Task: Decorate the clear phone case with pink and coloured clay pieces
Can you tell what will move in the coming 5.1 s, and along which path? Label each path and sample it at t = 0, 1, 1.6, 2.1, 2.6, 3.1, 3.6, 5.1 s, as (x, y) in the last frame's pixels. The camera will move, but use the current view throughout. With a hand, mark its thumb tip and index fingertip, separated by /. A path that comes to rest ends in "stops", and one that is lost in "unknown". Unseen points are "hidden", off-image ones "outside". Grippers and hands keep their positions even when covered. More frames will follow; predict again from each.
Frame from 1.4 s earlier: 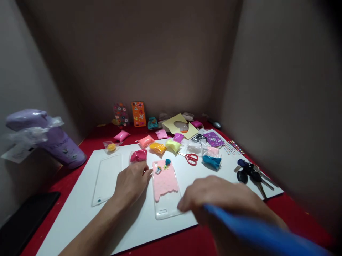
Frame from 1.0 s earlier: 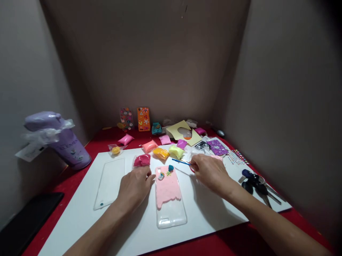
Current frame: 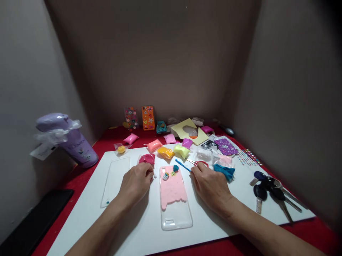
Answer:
purple patterned packet: (226, 146) (226, 146) (226, 146) (226, 146) (226, 146) (226, 146) (226, 146) (229, 139)
small red clay piece: (155, 176) (161, 171) (169, 175) (175, 183) (176, 182) (176, 183) (175, 179) (174, 180)
left hand: (149, 174)/(151, 177) (159, 171)/(160, 175) (169, 174)/(168, 180) (175, 180)/(172, 191) (175, 183)/(177, 189) (175, 182)/(176, 187) (172, 180)/(172, 186) (171, 181)/(170, 187)
right hand: (194, 173)/(196, 175) (190, 173)/(194, 180) (171, 184)/(171, 185) (178, 189)/(175, 189) (180, 186)/(177, 187) (181, 185)/(177, 186) (228, 134)/(221, 137) (237, 142)/(234, 141)

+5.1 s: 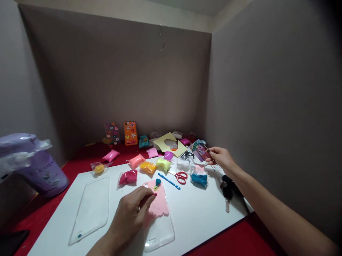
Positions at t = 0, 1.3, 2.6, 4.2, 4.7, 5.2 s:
purple patterned packet: (201, 151) (203, 142) (153, 150) (137, 154) stops
right hand: (208, 152)/(205, 152) (210, 139)/(209, 134) (154, 144)/(155, 144) unknown

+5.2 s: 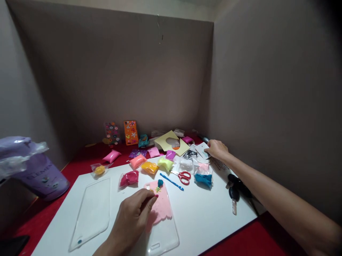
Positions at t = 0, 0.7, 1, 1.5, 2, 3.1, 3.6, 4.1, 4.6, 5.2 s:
printed picture card: (204, 150) (171, 161) (169, 168) (169, 174) (169, 176) (164, 182) (163, 188) stops
left hand: (154, 198)/(155, 204) (154, 198)/(155, 205) (154, 198)/(155, 204) (154, 199)/(156, 203) (155, 200)/(157, 204) (156, 192)/(153, 207) (156, 193)/(152, 212) (155, 196)/(151, 213) (155, 194)/(149, 212) (153, 194)/(149, 211)
right hand: (206, 150)/(208, 148) (174, 168)/(175, 165) (174, 172)/(172, 171) (175, 177)/(172, 178) (175, 177)/(173, 178) (172, 184)/(167, 185) (174, 180)/(175, 189) (172, 184)/(178, 192) (173, 185)/(176, 192) (174, 178)/(172, 192)

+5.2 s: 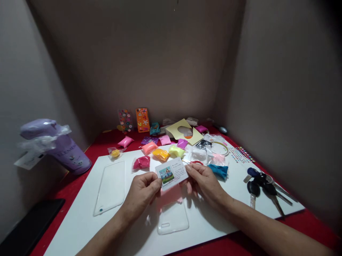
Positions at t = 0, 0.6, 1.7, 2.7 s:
printed picture card: (172, 174) (169, 171) (180, 176) (183, 186)
left hand: (164, 179)/(159, 193) (162, 177)/(158, 191) (169, 194)/(174, 189) (169, 184)/(165, 203)
right hand: (186, 166)/(182, 178) (198, 154)/(204, 172) (184, 173)/(185, 177) (184, 177)/(187, 185)

